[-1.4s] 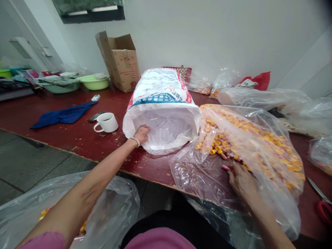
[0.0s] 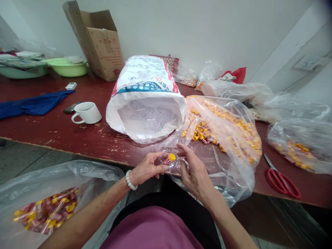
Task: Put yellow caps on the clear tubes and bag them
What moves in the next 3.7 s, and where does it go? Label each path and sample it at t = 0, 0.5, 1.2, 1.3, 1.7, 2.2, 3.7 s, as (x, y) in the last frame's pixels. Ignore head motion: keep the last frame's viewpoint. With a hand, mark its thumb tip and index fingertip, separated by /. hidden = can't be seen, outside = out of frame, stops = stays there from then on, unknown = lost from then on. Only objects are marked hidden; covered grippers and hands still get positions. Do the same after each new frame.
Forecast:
yellow cap with red insert: (172, 158) (173, 154) (171, 153) (172, 153) (171, 156) (165, 156) hidden
yellow cap with red insert: hidden hidden hidden (204, 138) (191, 146) (171, 157) hidden
left hand: (177, 167)/(178, 161) (181, 164)/(180, 158) (178, 158)/(179, 156) (179, 159)/(180, 157) (187, 167)/(184, 162) (182, 165)/(179, 163) (103, 168)/(105, 164)
right hand: (189, 164)/(180, 146) (193, 165)/(181, 152) (207, 134)/(207, 134) (207, 134)/(205, 135) (181, 157)/(178, 156) (179, 160)/(180, 143) (196, 143)/(196, 143)

